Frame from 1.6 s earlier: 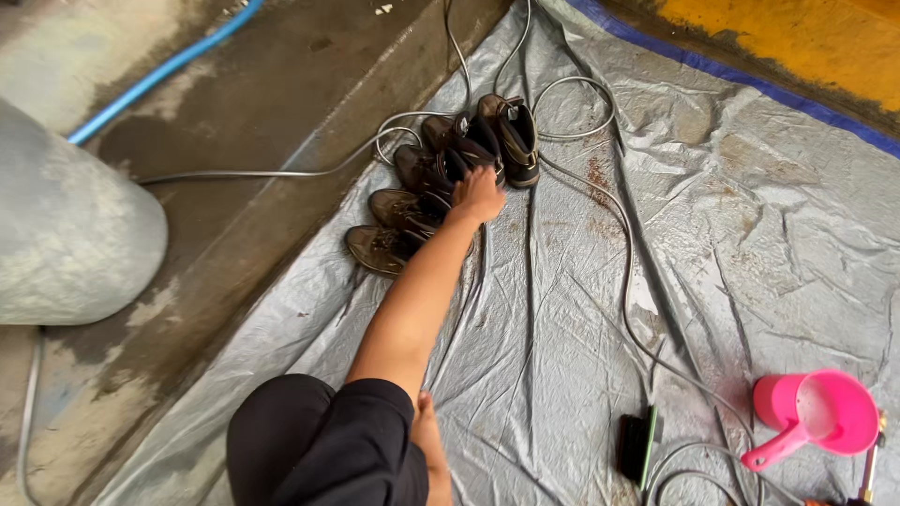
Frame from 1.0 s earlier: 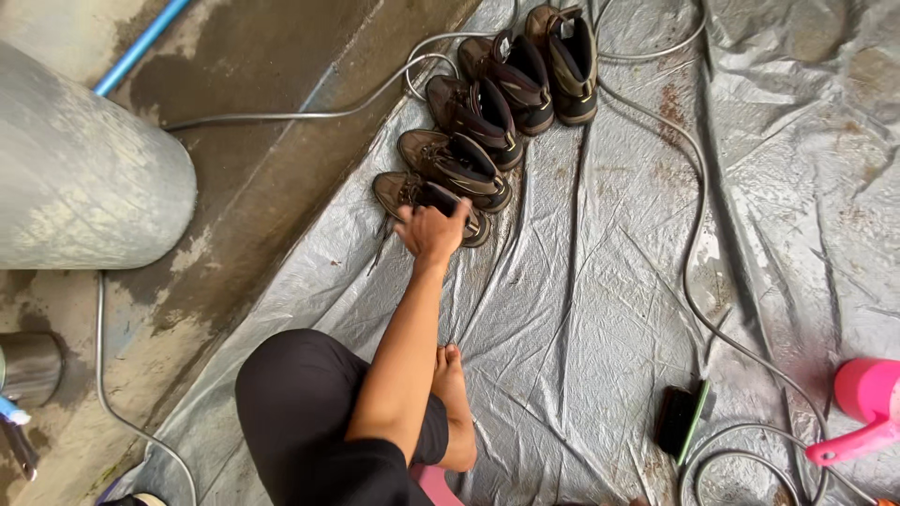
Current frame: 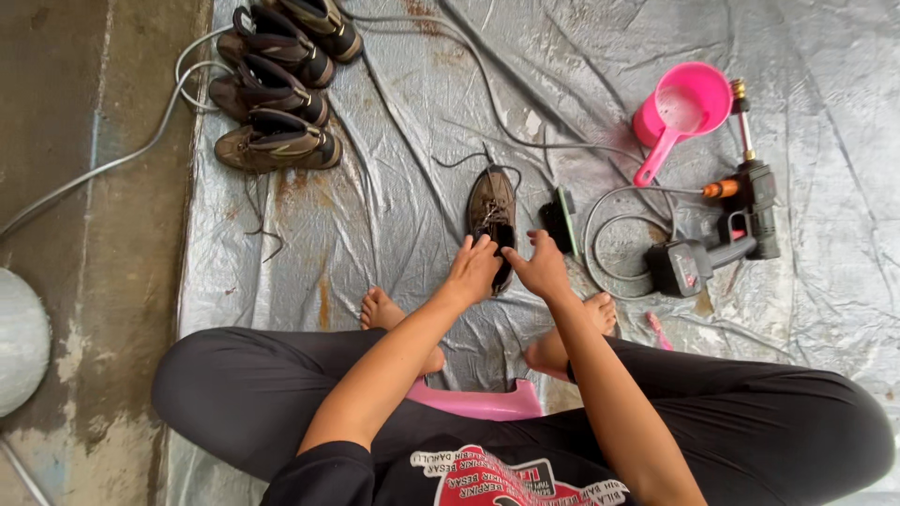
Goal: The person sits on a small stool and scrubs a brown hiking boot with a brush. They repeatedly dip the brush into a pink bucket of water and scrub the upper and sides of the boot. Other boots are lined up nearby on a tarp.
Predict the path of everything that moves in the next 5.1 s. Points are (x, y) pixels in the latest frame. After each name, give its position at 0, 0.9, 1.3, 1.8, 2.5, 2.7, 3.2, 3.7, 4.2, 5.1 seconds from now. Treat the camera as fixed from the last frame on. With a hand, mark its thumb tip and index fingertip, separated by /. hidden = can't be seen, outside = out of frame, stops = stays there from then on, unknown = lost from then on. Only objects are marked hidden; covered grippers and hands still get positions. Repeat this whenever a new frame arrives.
left hand: (491, 284)/(493, 267) (495, 218)/(491, 219) (501, 217)/(500, 219) (492, 190)/(495, 198) (399, 147)/(402, 159) (344, 158)/(354, 170) (486, 216)/(479, 220) (464, 228)/(465, 219) (474, 229)/(472, 218) (486, 223)/(487, 213)
right hand: (506, 249)/(528, 235) (506, 217)/(510, 222) (512, 213)/(510, 218) (492, 196)/(492, 200) (570, 151)/(567, 157) (605, 143)/(596, 153) (497, 203)/(520, 203) (513, 219)/(514, 211) (515, 225)/(521, 215) (493, 243)/(494, 230)

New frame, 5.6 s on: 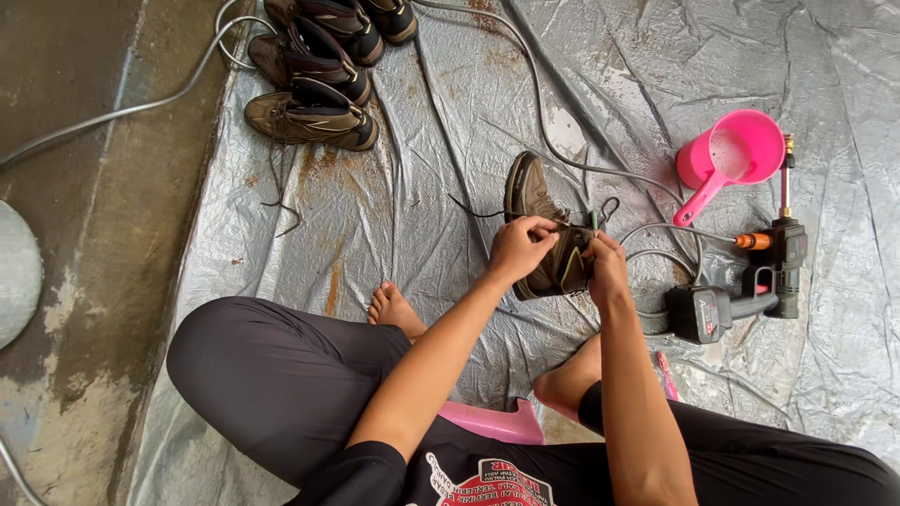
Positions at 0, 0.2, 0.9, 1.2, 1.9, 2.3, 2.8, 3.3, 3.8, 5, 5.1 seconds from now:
brown hiking boot: (543, 228) (544, 202) (545, 190) (553, 188) (516, 212) (517, 207) (512, 198) (506, 235) stops
left hand: (556, 238)/(556, 226) (557, 218)/(559, 206) (445, 176)/(461, 185) (471, 212)/(474, 219) (530, 206)/(470, 177) (543, 222)/(474, 179) (539, 208)/(465, 174) (486, 196)/(493, 209) (522, 220)/(509, 221) (505, 261)/(497, 248) (504, 258)/(497, 246)
right hand: (583, 255)/(584, 249) (578, 244)/(580, 237) (578, 228)/(584, 218) (584, 224)/(590, 216) (555, 209)/(565, 222) (560, 212)/(558, 211) (532, 230)/(526, 232) (559, 229)/(556, 237) (552, 208)/(546, 216) (515, 186)/(515, 192) (538, 156)/(543, 148)

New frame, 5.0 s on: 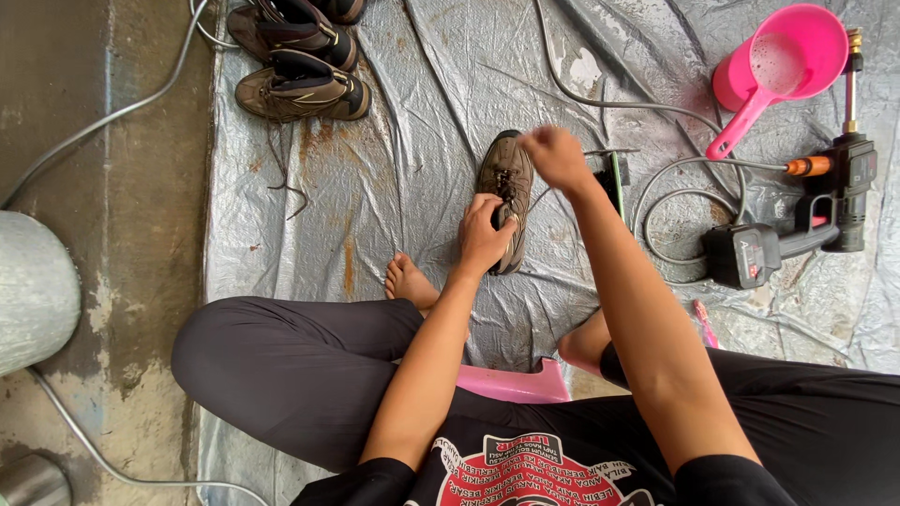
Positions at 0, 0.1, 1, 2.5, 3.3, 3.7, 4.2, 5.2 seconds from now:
brown hiking boot: (505, 194) (505, 195) (511, 177) (529, 165) (514, 165) (516, 165) (526, 148) (536, 150)
left hand: (513, 221)/(504, 208) (512, 218)/(504, 206) (488, 184)/(490, 188) (505, 181)/(510, 162) (507, 165)/(517, 155) (512, 158)/(519, 161) (428, 111)/(444, 110) (545, 164)/(518, 161)
right hand: (515, 138)/(517, 145) (536, 101)/(542, 91) (511, 198)/(510, 203) (564, 180)/(558, 165) (534, 166)/(528, 147) (524, 146)/(524, 148) (555, 124)/(550, 130) (548, 127)/(548, 128)

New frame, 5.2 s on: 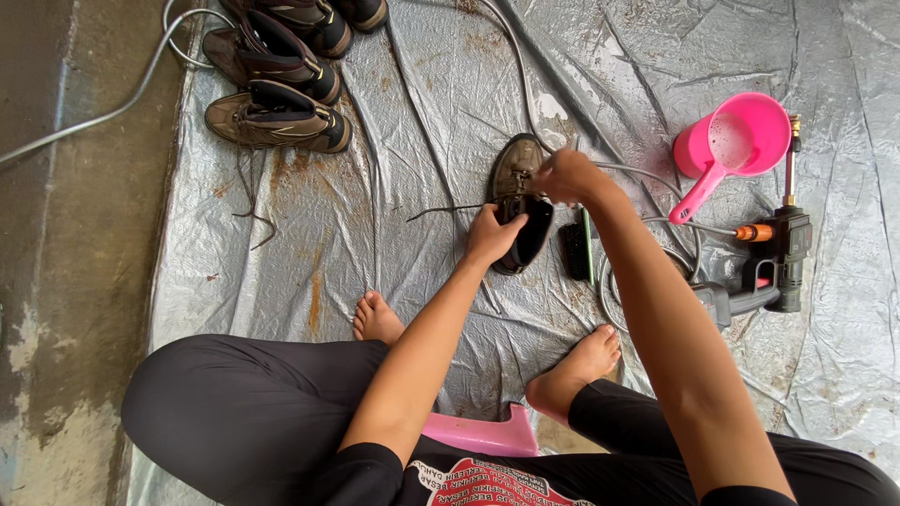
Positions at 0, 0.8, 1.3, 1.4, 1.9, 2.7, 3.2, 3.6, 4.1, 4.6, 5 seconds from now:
brown hiking boot: (520, 201) (525, 203) (525, 203) (526, 200) (520, 203) (508, 222) (516, 223) stops
left hand: (529, 216)/(501, 209) (531, 200)/(518, 194) (510, 187)/(520, 195) (513, 202)/(515, 204) (509, 204)/(510, 208) (516, 254)/(504, 224) (518, 254)/(509, 225) (516, 254)/(506, 225) (515, 255)/(503, 224) stops
right hand: (533, 182)/(533, 181) (568, 202)/(592, 199) (548, 215)/(544, 192) (547, 216)/(543, 192) (538, 206)/(532, 194) (515, 214)/(516, 210) (519, 215)/(523, 212) (532, 202)/(538, 202) (523, 196)/(530, 197) (512, 214)/(511, 213) (539, 169)/(538, 168)

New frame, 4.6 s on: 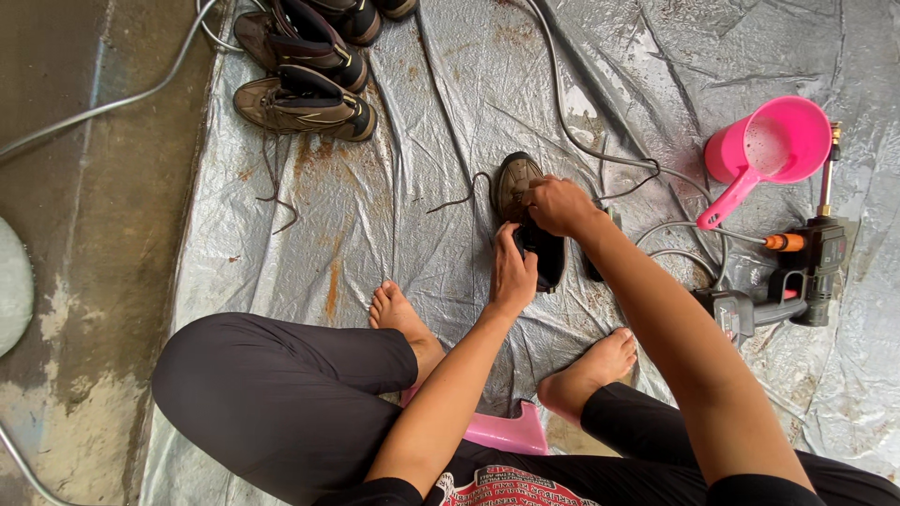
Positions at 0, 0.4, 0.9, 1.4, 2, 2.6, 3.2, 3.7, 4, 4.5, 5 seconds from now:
brown hiking boot: (527, 221) (532, 221) (532, 222) (537, 223) (540, 222) (541, 223) (537, 222) (536, 223) (539, 221) (538, 224) (538, 237)
right hand: (530, 209)/(529, 208) (560, 165)/(559, 163) (527, 212)/(524, 210) (563, 185)/(559, 178) (557, 192)/(551, 180) (584, 150)/(588, 150) (534, 213)/(529, 212) (534, 202)/(540, 200) (589, 154)/(594, 156) (533, 241)/(558, 231) (554, 245)/(555, 248)

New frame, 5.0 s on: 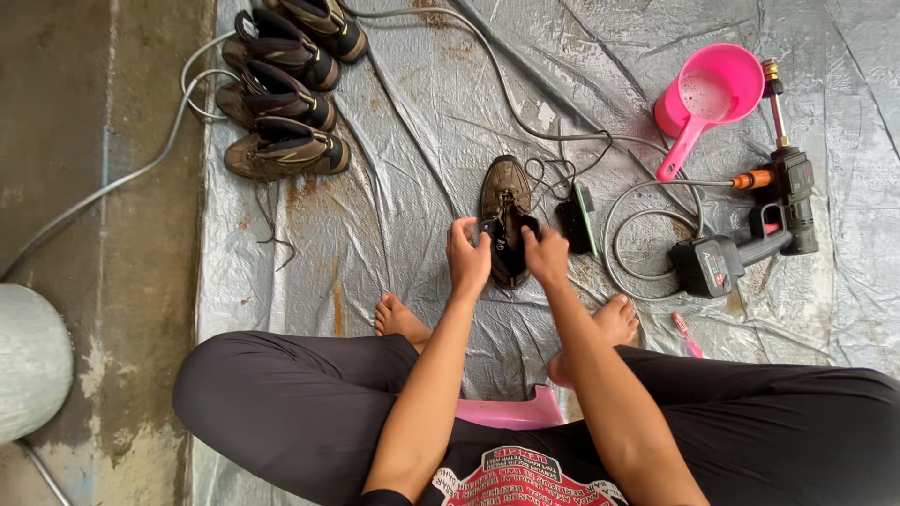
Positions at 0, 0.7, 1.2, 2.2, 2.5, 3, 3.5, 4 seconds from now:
brown hiking boot: (506, 219) (489, 196) (489, 195) (491, 229) (481, 230) stops
left hand: (484, 235)/(473, 222) (483, 238)/(494, 224) (479, 227)/(490, 212) (478, 247)/(488, 238) (472, 251)/(481, 242) (474, 237)/(484, 226) stops
right hand: (525, 224)/(528, 229) (473, 276)/(476, 259) (496, 229)/(489, 224) (518, 177)/(503, 166) (501, 210)/(506, 204) (506, 205)/(511, 203) (505, 201)/(505, 197) (508, 178)/(509, 185)

